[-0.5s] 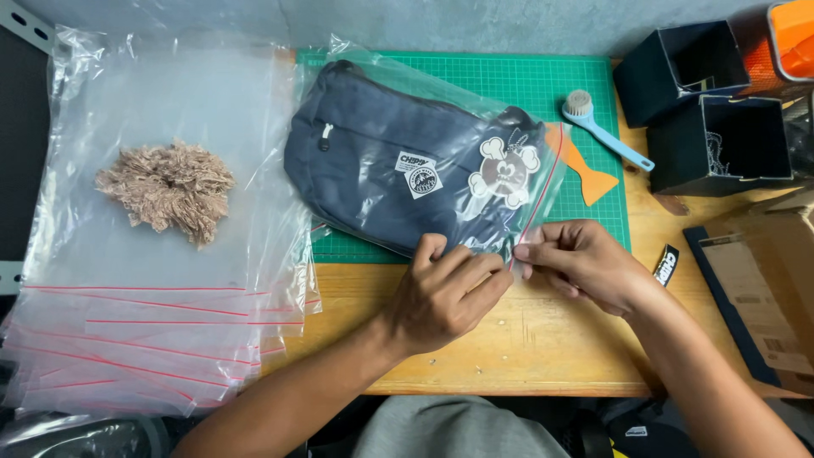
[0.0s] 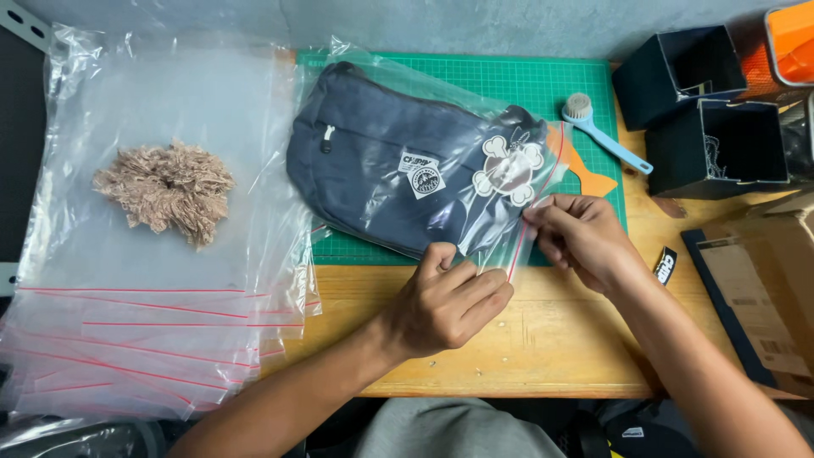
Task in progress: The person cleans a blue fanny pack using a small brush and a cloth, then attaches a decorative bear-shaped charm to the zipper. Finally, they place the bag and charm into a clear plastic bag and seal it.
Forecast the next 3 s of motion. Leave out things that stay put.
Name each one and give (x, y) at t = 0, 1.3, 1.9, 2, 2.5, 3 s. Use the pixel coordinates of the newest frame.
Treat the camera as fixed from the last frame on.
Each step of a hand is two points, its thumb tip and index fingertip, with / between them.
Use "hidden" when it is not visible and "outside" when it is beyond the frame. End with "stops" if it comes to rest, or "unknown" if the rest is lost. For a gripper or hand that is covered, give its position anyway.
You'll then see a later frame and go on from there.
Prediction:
clear zip bag containing blue fanny pack and charm: (422, 162) (432, 194) stops
left hand: (496, 282)/(499, 294) (523, 314)/(520, 319) (520, 313)/(506, 333) (519, 311)/(507, 332) (526, 313)/(502, 334) (524, 310)/(500, 334)
right hand: (533, 215)/(536, 229) (536, 247)/(539, 260) (525, 285)/(542, 307) (524, 284)/(546, 306) (529, 270)/(552, 300) (535, 259)/(550, 287)

